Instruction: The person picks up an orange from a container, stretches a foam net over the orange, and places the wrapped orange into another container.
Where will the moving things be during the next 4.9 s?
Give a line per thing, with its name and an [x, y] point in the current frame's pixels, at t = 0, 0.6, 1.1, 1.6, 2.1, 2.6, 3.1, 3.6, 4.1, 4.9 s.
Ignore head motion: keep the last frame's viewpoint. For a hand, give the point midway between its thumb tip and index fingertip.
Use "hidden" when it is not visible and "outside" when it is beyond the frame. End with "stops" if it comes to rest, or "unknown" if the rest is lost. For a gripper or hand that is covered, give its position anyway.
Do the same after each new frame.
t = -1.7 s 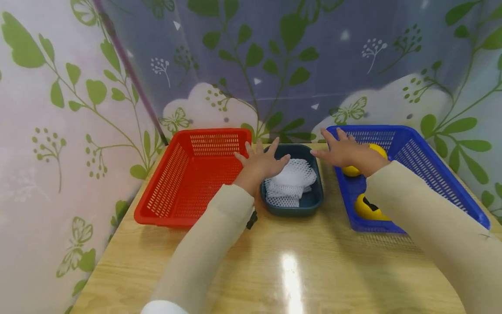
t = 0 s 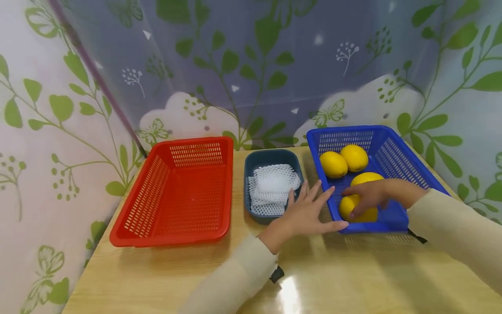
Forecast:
yellow-orange citrus fruit: [358, 208] [358, 209] [358, 208] [352, 201] [356, 190] [336, 183] [290, 207] [281, 207] [278, 199] [282, 209]
right hand: [341, 204] [340, 206] [342, 207] [337, 198] [343, 187] [328, 184] [286, 207] [278, 207] [280, 194] [280, 196]

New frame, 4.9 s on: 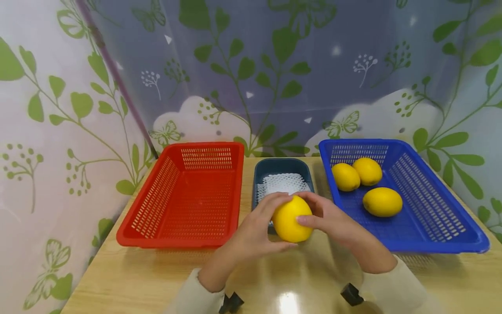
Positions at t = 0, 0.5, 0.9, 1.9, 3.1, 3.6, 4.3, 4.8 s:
yellow-orange citrus fruit: [293, 219] [292, 216] [285, 216] [293, 253] [293, 269] stops
left hand: [292, 218] [286, 206] [281, 202] [294, 242] [294, 260] [295, 265] stops
right hand: [291, 204] [289, 204] [283, 210] [295, 189] [288, 179] [286, 186] [291, 191] [287, 188]

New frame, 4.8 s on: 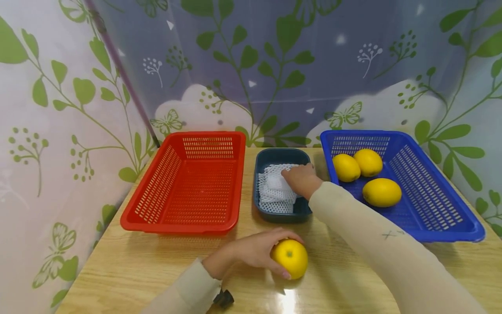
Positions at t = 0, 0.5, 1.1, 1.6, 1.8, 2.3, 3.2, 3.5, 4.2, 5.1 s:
white foam net sleeve: [280, 180] [277, 174] [280, 172] [277, 176] [281, 184] [292, 197] [288, 208] [285, 210] [288, 237] [278, 240]
left hand: [295, 254] [296, 249] [296, 248] [298, 248] [298, 249] [296, 246] [284, 201] [276, 197] [281, 203] [283, 209]
right hand: [288, 178] [286, 171] [289, 165] [293, 177] [298, 187] [306, 202] [299, 213] [300, 210] [290, 193] [298, 200]

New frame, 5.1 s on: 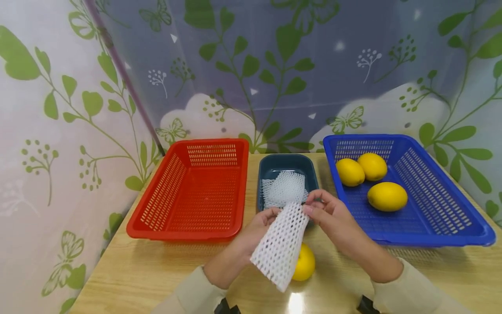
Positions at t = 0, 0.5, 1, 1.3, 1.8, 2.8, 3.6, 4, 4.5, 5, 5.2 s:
white foam net sleeve: [281, 244] [281, 229] [297, 221] [299, 229] [299, 241] [296, 248] [294, 251] [296, 242] [296, 240] [295, 242] [293, 247]
left hand: [286, 214] [280, 209] [274, 207] [278, 222] [280, 239] [277, 250] [277, 253] [277, 246] stops
right hand: [302, 205] [301, 208] [301, 211] [303, 218] [306, 225] [309, 242] [307, 241] [307, 239] [306, 241] stops

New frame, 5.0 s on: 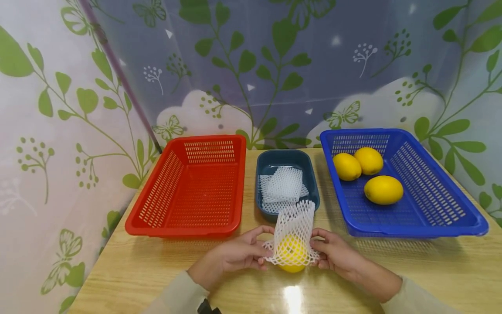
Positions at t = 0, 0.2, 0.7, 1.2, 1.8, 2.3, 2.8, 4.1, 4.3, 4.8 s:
yellow-orange citrus fruit: [293, 254] [292, 254] [290, 251] [291, 243] [290, 208] [293, 182] [291, 184] [287, 184] [288, 185] [292, 183]
white foam net sleeve: [293, 236] [291, 241] [291, 245] [291, 234] [291, 196] [293, 171] [292, 173] [289, 176] stops
left hand: [274, 239] [275, 242] [275, 244] [276, 228] [276, 196] [277, 176] [276, 175] [271, 173] [271, 173] [272, 177]
right hand: [304, 236] [303, 238] [301, 235] [300, 227] [301, 192] [304, 168] [300, 168] [296, 173] [296, 173] [300, 168]

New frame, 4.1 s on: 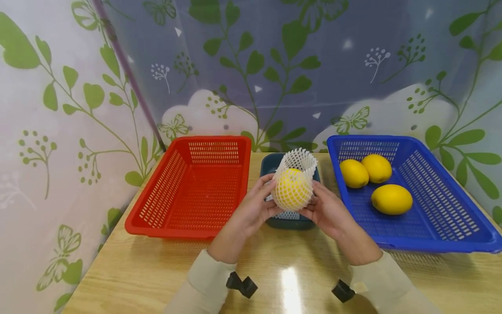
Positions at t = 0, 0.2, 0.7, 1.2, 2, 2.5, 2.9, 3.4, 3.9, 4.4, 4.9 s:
yellow-orange citrus fruit: [293, 189] [294, 189] [298, 188] [295, 189] [296, 188] [297, 189] [290, 187] [294, 190] [304, 190] [297, 189] [296, 191]
white foam net sleeve: [294, 181] [295, 181] [296, 183] [295, 182] [295, 183] [296, 184] [293, 185] [293, 185] [297, 190] stops
right hand: [301, 178] [302, 178] [307, 173] [303, 176] [308, 173] [306, 174] [302, 178] [304, 175] [310, 172] [306, 176] [303, 180]

